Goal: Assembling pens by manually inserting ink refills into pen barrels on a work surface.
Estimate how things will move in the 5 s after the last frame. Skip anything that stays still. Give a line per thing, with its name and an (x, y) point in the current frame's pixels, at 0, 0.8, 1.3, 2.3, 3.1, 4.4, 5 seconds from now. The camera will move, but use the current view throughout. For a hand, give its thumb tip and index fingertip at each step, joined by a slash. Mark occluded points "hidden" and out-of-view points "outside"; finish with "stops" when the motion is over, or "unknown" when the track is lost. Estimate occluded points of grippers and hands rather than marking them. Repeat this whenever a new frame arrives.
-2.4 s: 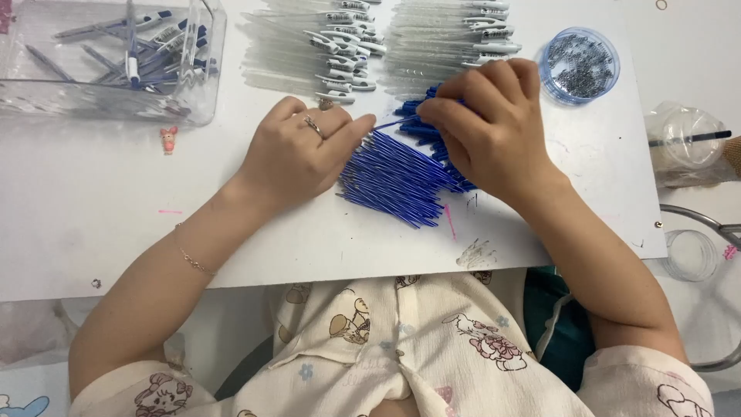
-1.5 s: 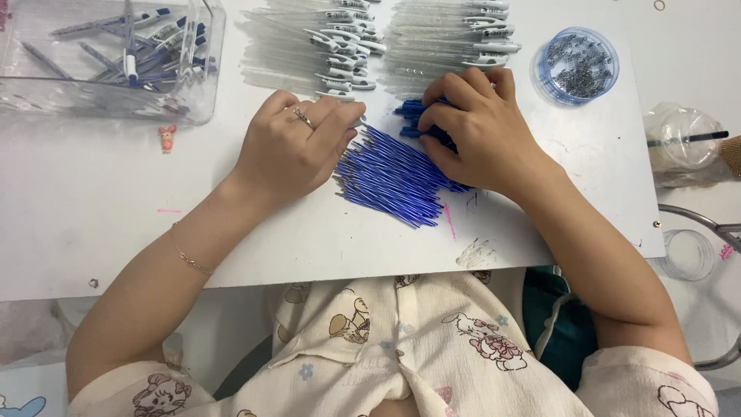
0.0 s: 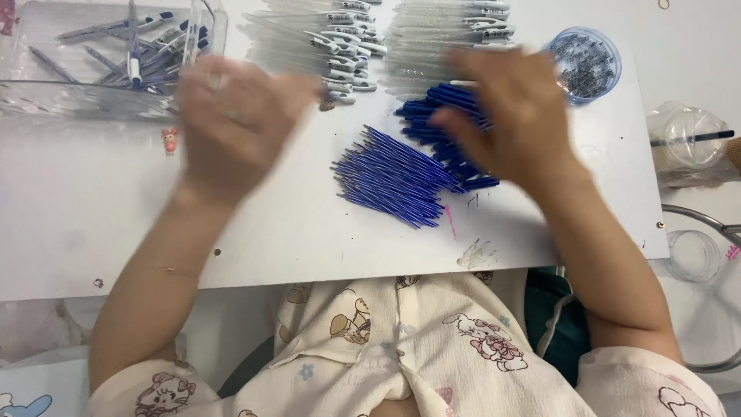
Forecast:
clear pen barrel with white clip: (310, 91) (76, 44) stops
clear pen barrel with white clip: hidden (307, 87) (310, 90) (361, 143) (325, 114) stops
left hand: (333, 76)/(270, 72) (283, 88)/(296, 62) (296, 96)/(303, 85) (368, 146)/(369, 136) (331, 114)/(337, 102) stops
right hand: (432, 115)/(447, 65) (584, 73)/(563, 68) (587, 65)/(575, 65) (425, 117)/(417, 120) (409, 165)/(407, 159) (432, 106)/(444, 65) (436, 137)/(441, 120)

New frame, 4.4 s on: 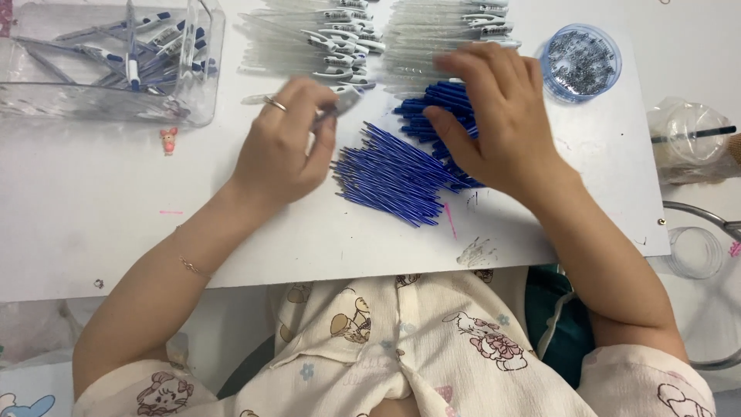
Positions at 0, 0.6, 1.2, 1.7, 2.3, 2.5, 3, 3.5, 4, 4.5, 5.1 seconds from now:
clear pen barrel with white clip: (326, 114) (323, 113) (335, 122) (345, 136) (367, 146) (244, 56) (172, 47) (87, 36) stops
clear pen barrel with white clip: (295, 95) (295, 95) (295, 95) (295, 95) (295, 95) (295, 95) (295, 95) (294, 94) (299, 93) (304, 94) (353, 124)
dark blue pen plunger: hidden (438, 125) (434, 96) (405, 123) (412, 144) hidden hidden hidden hidden hidden hidden
left hand: (324, 117)/(332, 107) (327, 116)/(331, 107) (339, 126)/(342, 118) (352, 136)/(356, 129) (376, 147)/(374, 141) (239, 40)/(216, 42) (186, 42)/(186, 13) (285, 96)/(281, 88) (294, 98)/(291, 90) (297, 101)/(298, 90) (338, 128)/(352, 116)
right hand: (430, 106)/(442, 65) (434, 136)/(440, 119) (442, 97)/(439, 93) (424, 124)/(412, 122) (393, 155)/(388, 102) (471, 70)/(467, 54) (586, 74)/(565, 60) (609, 44)/(587, 30) (578, 62)/(577, 35) (597, 35)/(578, 25) (464, 88)/(464, 86)

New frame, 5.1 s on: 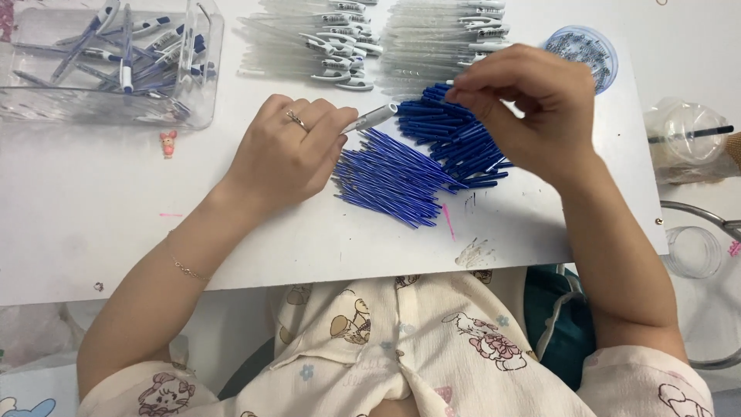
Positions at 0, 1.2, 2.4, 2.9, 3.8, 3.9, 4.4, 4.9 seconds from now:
clear pen barrel with white clip: (351, 126) (339, 121) (352, 139) (324, 110) (345, 127) (347, 129) (367, 143) (242, 99)
dark blue pen plunger: hidden hidden hidden (425, 120) (416, 93) (413, 100) (407, 132) hidden
left hand: (336, 131)/(350, 119) (334, 130)/(347, 113) (339, 139)/(353, 130) (320, 118)/(328, 101) (335, 131)/(345, 122) (337, 133)/(347, 124) (352, 132)/(364, 133) (130, 49)/(136, 30)
right hand: (461, 89)/(460, 87) (394, 165)/(392, 136) (426, 92)/(419, 107) (426, 120)/(431, 109) (444, 85)/(438, 83) (442, 89)/(435, 88) (409, 131)/(402, 123) (453, 77)/(466, 33)

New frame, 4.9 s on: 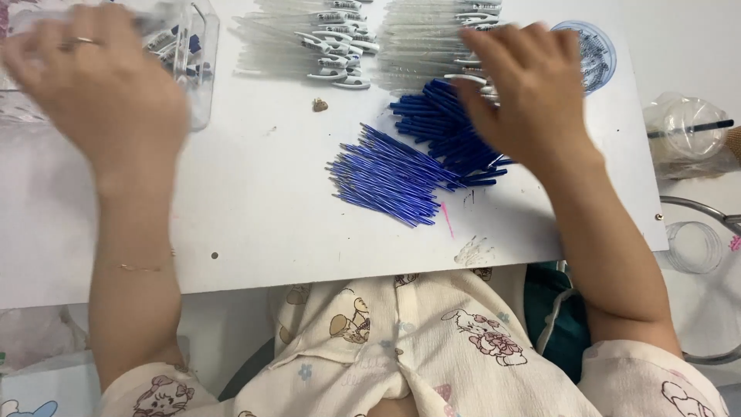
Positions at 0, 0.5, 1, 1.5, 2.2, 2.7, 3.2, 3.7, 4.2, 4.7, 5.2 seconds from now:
clear pen barrel with white clip: (224, 97) (68, 44) stops
clear pen barrel with white clip: hidden hidden (302, 80) (299, 76) (359, 128) (343, 115) (342, 115) (342, 114) (342, 116) (348, 118) (339, 113)
dark blue pen plunger: hidden hidden hidden hidden hidden hidden (406, 136) (429, 88) (415, 98) (416, 103) (437, 64)
left hand: (126, 51)/(132, 32) (188, 47)/(179, 19) (293, 89)/(297, 66) (281, 73)/(296, 71) (346, 123)/(354, 123) (339, 117)/(347, 110) (341, 119)/(346, 107) (335, 115)/(340, 109) (336, 118)/(342, 111) (339, 118)/(343, 115) (331, 112)/(335, 108)
right hand: (451, 75)/(463, 31) (535, 80)/(553, 70) (587, 76)/(564, 59) (587, 23)/(578, 10) (437, 106)/(443, 122) (407, 129)/(411, 113) (404, 144)/(402, 136) (439, 87)/(433, 81) (435, 91)/(426, 90) (435, 94)/(425, 97) (452, 84)/(446, 81)

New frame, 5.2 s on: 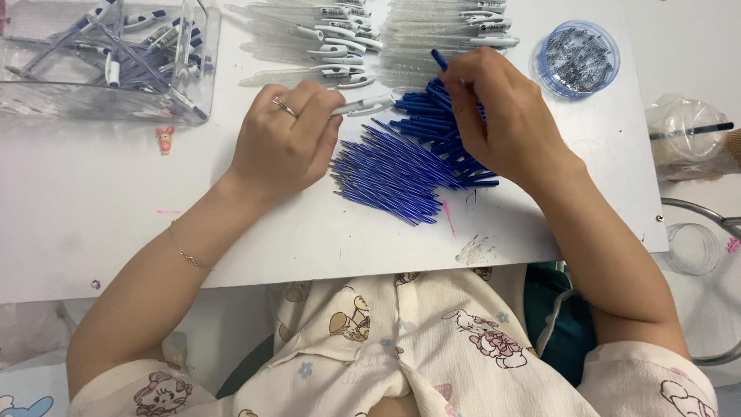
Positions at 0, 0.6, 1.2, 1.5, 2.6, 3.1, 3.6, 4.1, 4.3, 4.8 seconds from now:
clear pen barrel with white clip: (343, 110) (343, 111) (340, 110) (338, 109) (334, 99) (328, 96) (349, 115) (356, 131) (359, 127) (362, 136)
thin blue ink refill: hidden (408, 141) (428, 81) (429, 84) (350, 92) hidden hidden hidden hidden hidden
dark blue pen plunger: (442, 63) (460, 49) (478, 35) (476, 36) (442, 72) (431, 86) (419, 86) (414, 106) (420, 121) hidden
left hand: (335, 110)/(338, 106) (338, 116)/(344, 105) (332, 110)/(335, 105) (331, 109)/(335, 107) (325, 108)/(331, 102) (325, 106)/(341, 105) (347, 125)/(355, 123) (352, 141)/(361, 131) (347, 128)/(355, 120) (354, 132)/(362, 127)
right hand: (457, 83)/(452, 79) (410, 145)/(419, 141) (466, 62)/(469, 63) (466, 62)/(470, 67) (474, 73)/(458, 66) (461, 71)/(447, 73) (465, 78)/(447, 80) (445, 100)/(428, 103) (419, 116)/(423, 110) (413, 118)/(401, 122)

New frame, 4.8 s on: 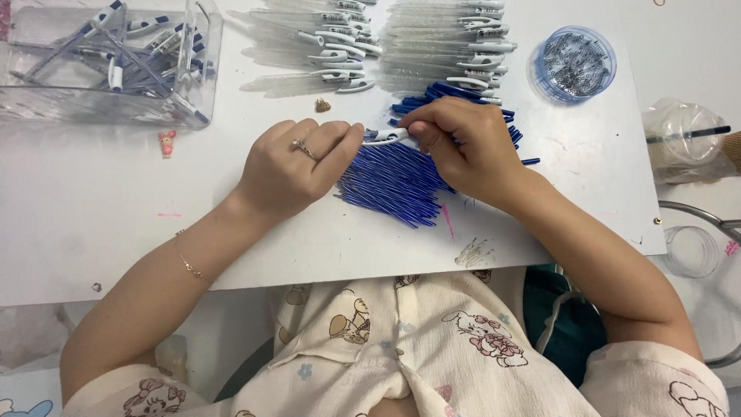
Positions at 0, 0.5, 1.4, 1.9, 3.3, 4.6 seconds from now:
clear pen barrel with white clip: (362, 138) (241, 42) (60, 81) stops
clear pen barrel with white clip: (303, 85) (303, 85) (303, 84) (303, 95) (328, 108) (338, 126)
left hand: (354, 134)/(362, 129) (187, 63)/(226, 36) (295, 90)/(292, 75) (297, 101)/(291, 93) (324, 113)/(327, 106) (337, 126)/(340, 119)
right hand: (412, 120)/(401, 124) (455, 78)/(449, 62) (586, 49)/(589, 53) (560, 35)/(560, 23) (395, 178)/(399, 155) (468, 62)/(450, 79)

